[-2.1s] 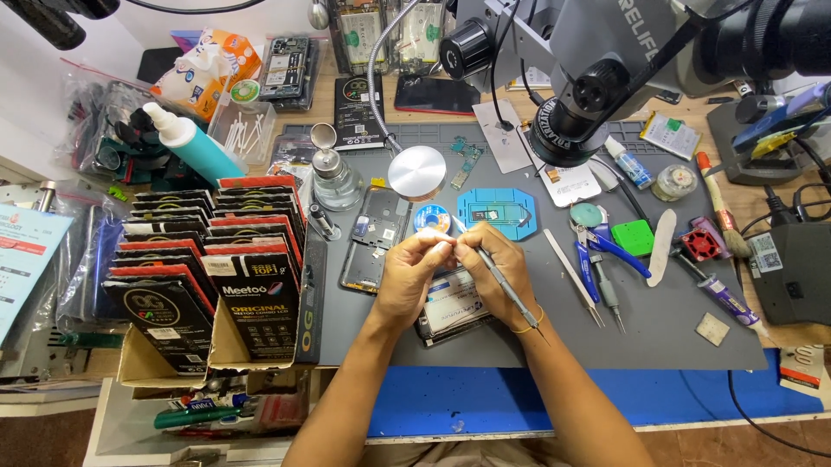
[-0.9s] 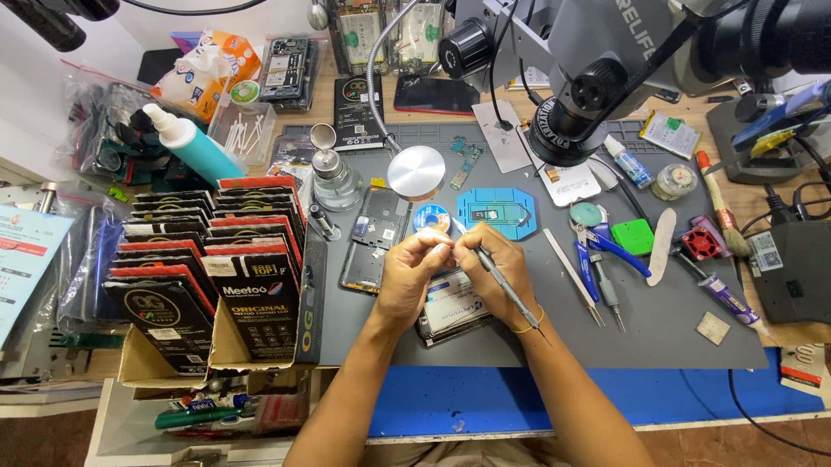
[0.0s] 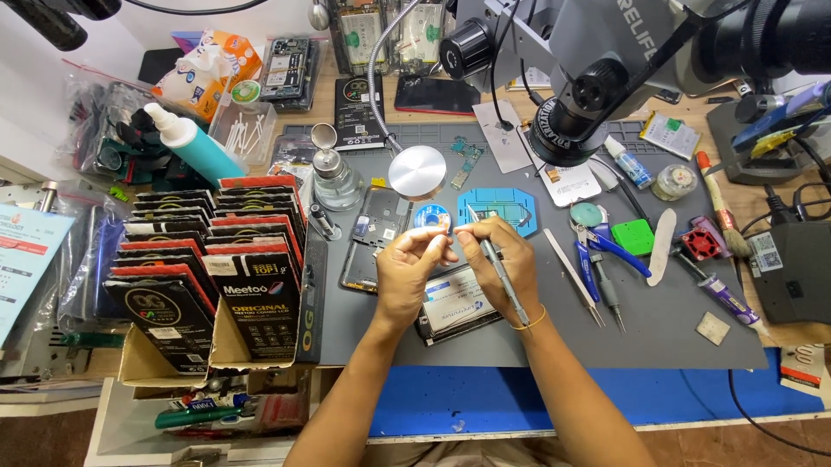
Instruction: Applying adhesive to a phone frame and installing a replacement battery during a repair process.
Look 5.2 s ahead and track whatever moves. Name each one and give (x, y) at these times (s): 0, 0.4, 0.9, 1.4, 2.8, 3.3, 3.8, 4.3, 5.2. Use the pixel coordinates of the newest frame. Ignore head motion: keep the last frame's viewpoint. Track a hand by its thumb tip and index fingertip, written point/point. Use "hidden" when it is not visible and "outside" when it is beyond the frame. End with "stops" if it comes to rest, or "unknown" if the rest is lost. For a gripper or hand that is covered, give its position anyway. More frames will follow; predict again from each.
metal precision knife: (501, 272) (512, 261) (510, 263) (509, 266) (495, 290) (489, 293) (571, 265) (578, 228) (578, 228)
tiny phone component: (451, 232) (456, 237) (456, 237) (457, 239) (450, 243) (447, 245) (432, 232) (432, 231) (459, 211)
left hand: (445, 240)/(447, 230) (449, 241)/(446, 231) (452, 243)/(447, 231) (451, 242)/(453, 234) (450, 248)/(448, 240) (448, 247)/(447, 242) (429, 234)/(430, 232) (430, 236)/(430, 233) (447, 213)/(455, 210)
right hand: (464, 232)/(458, 233) (471, 226)/(461, 231) (465, 232)/(463, 243) (464, 236)/(464, 248) (453, 244)/(457, 248) (452, 247)/(454, 249) (572, 230)/(556, 222) (488, 246)/(478, 230) (467, 215)/(467, 219)

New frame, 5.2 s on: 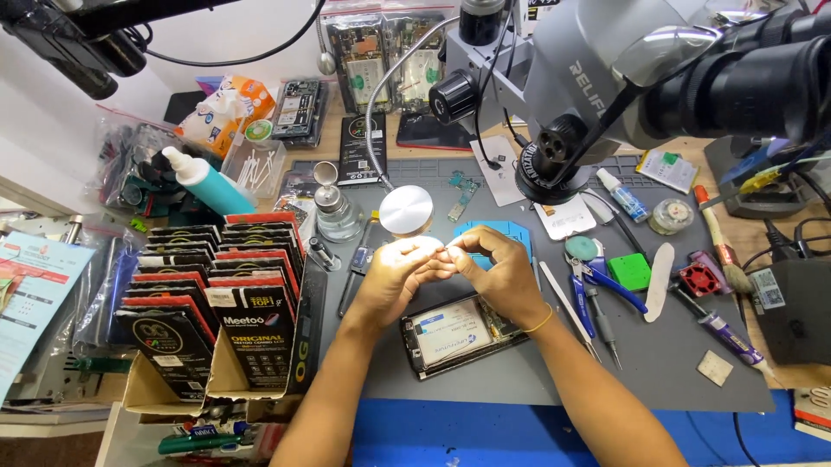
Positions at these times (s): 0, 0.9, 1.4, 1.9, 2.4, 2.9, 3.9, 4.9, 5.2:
left hand: (434, 250)/(443, 246) (441, 252)/(443, 248) (445, 254)/(445, 253) (441, 259)/(440, 255) (441, 258)/(438, 253) (448, 261)/(446, 259) (451, 259)/(450, 257) (446, 256)/(447, 253) (443, 255)/(446, 245)

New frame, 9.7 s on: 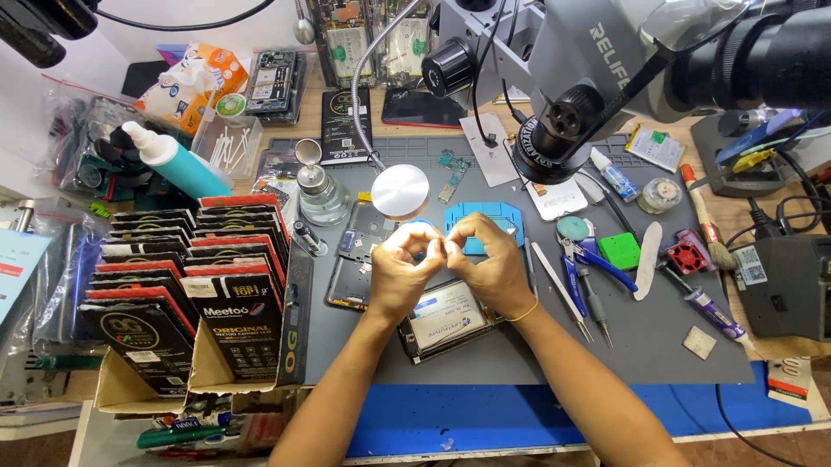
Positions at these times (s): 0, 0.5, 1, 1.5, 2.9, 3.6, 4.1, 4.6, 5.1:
left hand: (441, 244)/(447, 242) (432, 227)/(437, 224) (436, 229)/(444, 223) (442, 234)/(444, 234) (446, 247)/(446, 247) (448, 239)/(452, 241) (429, 228)/(437, 227) (438, 233)/(441, 227) (437, 233)/(442, 228)
right hand: (447, 242)/(449, 244) (455, 231)/(453, 235) (451, 232)/(450, 231) (448, 236)/(449, 233) (454, 242)/(456, 244) (456, 243)/(458, 241) (463, 230)/(456, 236) stops

